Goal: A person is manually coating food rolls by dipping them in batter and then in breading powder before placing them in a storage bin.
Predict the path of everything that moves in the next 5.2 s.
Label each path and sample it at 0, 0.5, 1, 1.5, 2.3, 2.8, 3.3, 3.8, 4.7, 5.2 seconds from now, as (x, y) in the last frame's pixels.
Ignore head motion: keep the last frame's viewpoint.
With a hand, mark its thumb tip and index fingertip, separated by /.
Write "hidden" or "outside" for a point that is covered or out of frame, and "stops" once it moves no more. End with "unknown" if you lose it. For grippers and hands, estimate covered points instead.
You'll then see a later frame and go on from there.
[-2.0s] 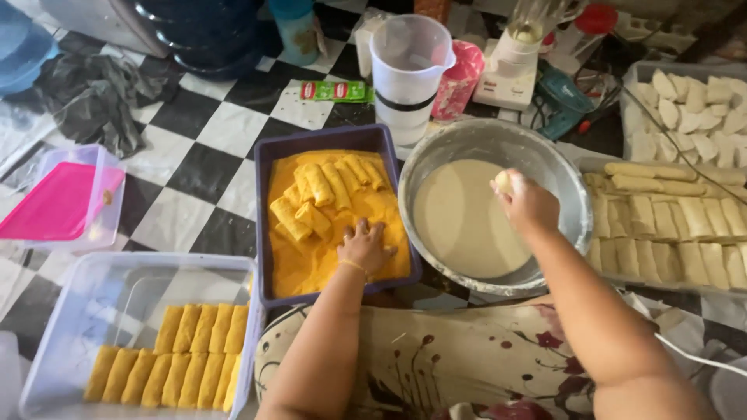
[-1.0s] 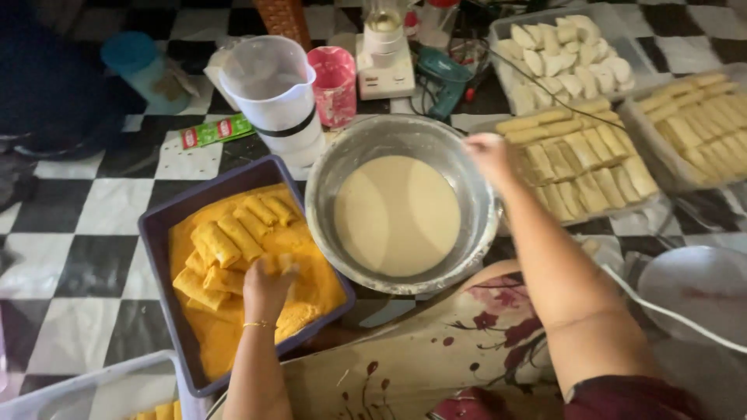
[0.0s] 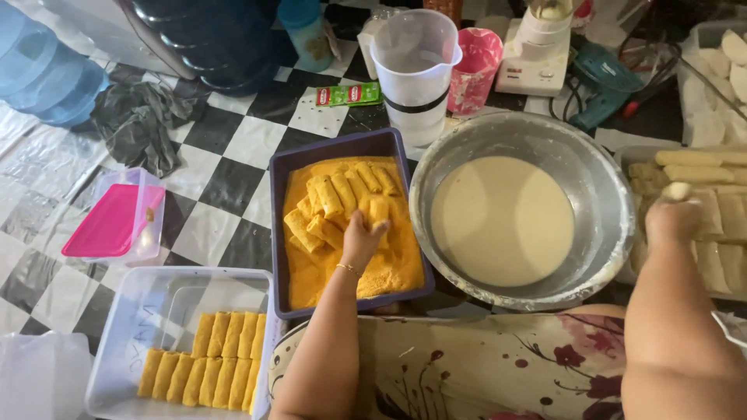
food roll: (677, 191) (527, 198) (515, 204) (512, 193) (372, 263) (378, 262) (388, 253) (370, 248) (309, 259) (309, 259)
food roll: hidden hidden hidden hidden hidden hidden (693, 158) (529, 207) (487, 196) (401, 245)
left hand: (386, 227)/(372, 222) (341, 232)/(339, 218) (355, 238)/(347, 232) (390, 265)/(369, 256) (378, 276)/(368, 264) (357, 241)/(360, 246) (386, 272)/(386, 244) (374, 264)/(364, 244) (394, 255)/(377, 241) (399, 258)/(386, 255)
right hand: (674, 203)/(678, 201) (529, 196)/(536, 187) (510, 188)/(504, 189) (502, 172)/(496, 192) (518, 184)/(517, 179) (703, 212)/(711, 224) (695, 157)/(696, 149) (525, 219)/(527, 201) (483, 201)/(488, 169) (444, 199)/(442, 195)

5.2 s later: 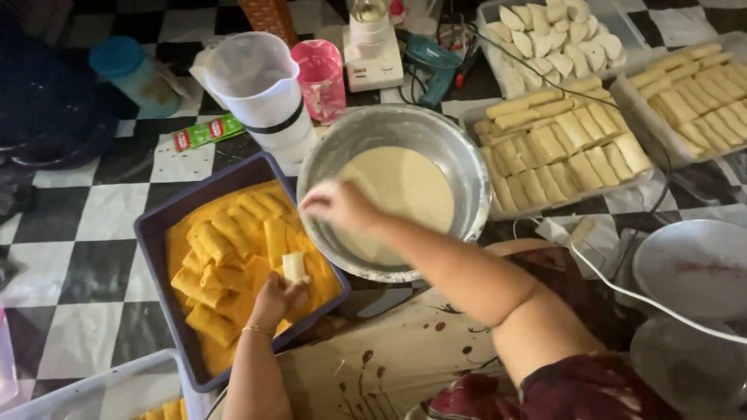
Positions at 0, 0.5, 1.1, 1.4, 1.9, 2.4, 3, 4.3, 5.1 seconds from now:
food roll: (294, 268) (290, 284) (279, 279) (286, 278) (174, 277) (173, 290) stops
food roll: hidden hidden (509, 130) (414, 180) (404, 190) (388, 161) (302, 276) (284, 271) (208, 241)
food roll: hidden hidden hidden hidden hidden hidden hidden (523, 109) (404, 175)
left hand: (300, 280)/(289, 283) (266, 271)/(260, 279) (290, 287)/(276, 286) (292, 283)/(278, 267) (188, 270)/(175, 284) (290, 281)/(281, 271) (281, 261)/(284, 281) (284, 280)/(278, 278) (193, 246)/(171, 252)
right hand: (313, 212)/(310, 209) (518, 154)/(521, 158) (505, 127)/(511, 122) (410, 181)/(412, 170) (385, 181)/(384, 181) (370, 179)/(378, 157) (294, 249)/(290, 244) (525, 108)/(524, 104) (395, 167)/(394, 170)

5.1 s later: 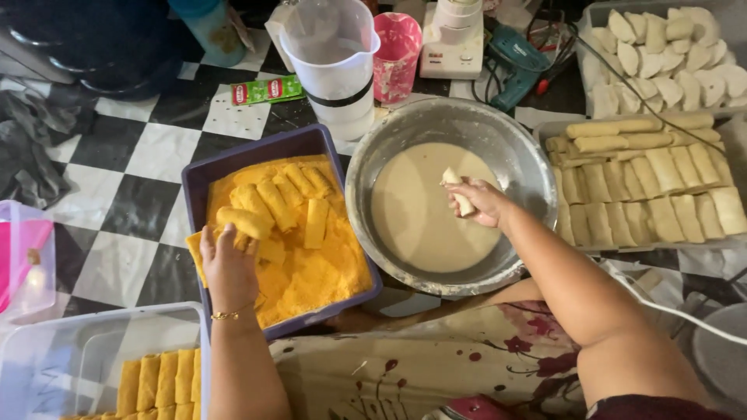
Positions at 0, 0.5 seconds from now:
food roll: (243, 222) (229, 236)
food roll: (458, 192) (469, 166)
left hand: (228, 226)/(205, 225) (349, 281)/(351, 262)
right hand: (450, 182)/(447, 183) (452, 179)/(456, 157)

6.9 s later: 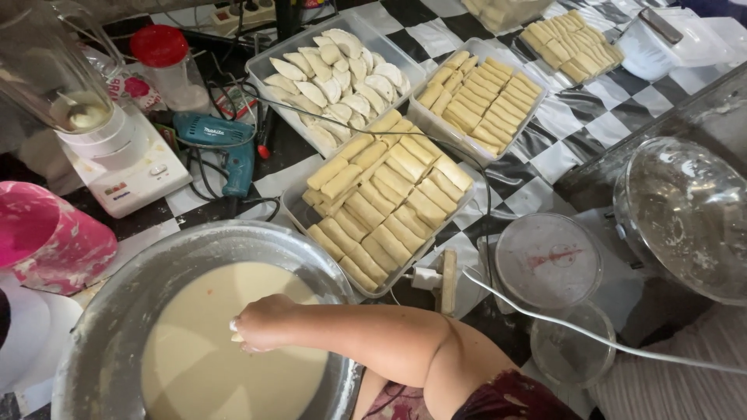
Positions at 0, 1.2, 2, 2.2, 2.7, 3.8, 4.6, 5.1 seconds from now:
food roll: (237, 330) (267, 302) outside outside outside hidden hidden hidden
food roll: hidden hidden hidden hidden hidden (337, 218) (261, 294) (259, 303)
right hand: (247, 345)/(251, 332) (242, 294)/(245, 301) outside (172, 413)/(168, 403) (390, 230)/(395, 227) (334, 209)/(340, 205) (270, 302)/(269, 302) (239, 304)/(244, 308)

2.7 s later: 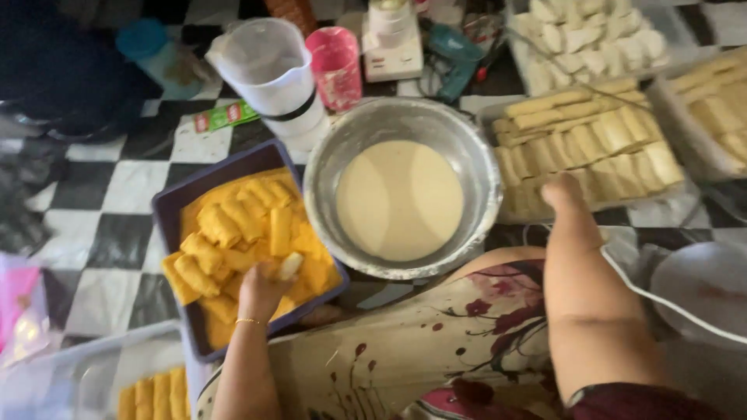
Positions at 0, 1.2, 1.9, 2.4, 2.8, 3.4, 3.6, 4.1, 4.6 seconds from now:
food roll: (287, 268) hidden hidden hidden (283, 232) (271, 200) stops
food roll: hidden (513, 138) (425, 166) (424, 168) (406, 174) (313, 249) (298, 259) (289, 269) (301, 267)
right hand: (549, 184)/(554, 185) (516, 127)/(521, 130) (428, 176)/(426, 177) (411, 161)/(410, 168) (389, 178)/(391, 167) (328, 249)/(312, 234) (301, 239)/(298, 238) (535, 173)/(541, 176) (526, 184)/(526, 187)

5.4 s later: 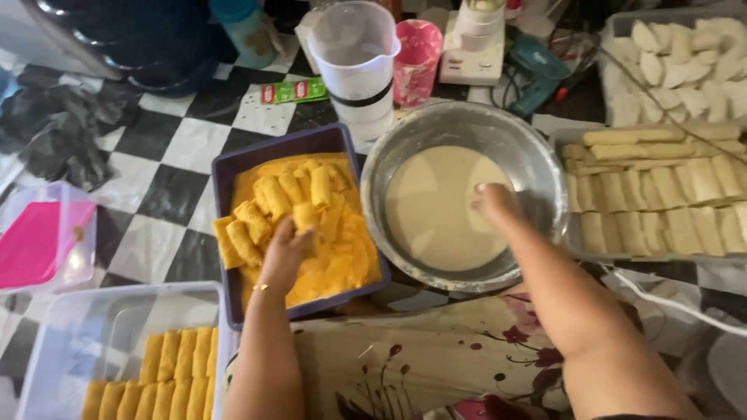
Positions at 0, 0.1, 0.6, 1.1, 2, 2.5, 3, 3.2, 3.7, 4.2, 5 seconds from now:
food roll: (305, 218) (288, 208) (307, 197) stops
food roll: (479, 196) (469, 204) (459, 205) (473, 212) (325, 250) (348, 255) (335, 248) (333, 241) (266, 199) (240, 205) hidden
food roll: hidden hidden hidden hidden hidden hidden (607, 172) (488, 190) (463, 204) (462, 175) (365, 256)
left hand: (309, 233)/(303, 222) (291, 224)/(282, 214) (319, 245)/(313, 235) (338, 265)/(317, 260) (341, 257)/(323, 258) (332, 239)/(335, 245) (342, 260)/(331, 252) (348, 257)/(332, 244) (253, 207)/(240, 207) (335, 252)/(338, 244) (343, 233)/(338, 244)
right hand: (471, 203)/(478, 194) (470, 206)/(474, 200) (454, 195)/(447, 193) (464, 213)/(479, 204) (505, 168)/(506, 159) (539, 223)/(543, 229) (606, 165)/(604, 162) (481, 197)/(489, 181) (451, 201)/(453, 196) (445, 178)/(448, 158) (361, 238)/(360, 231)

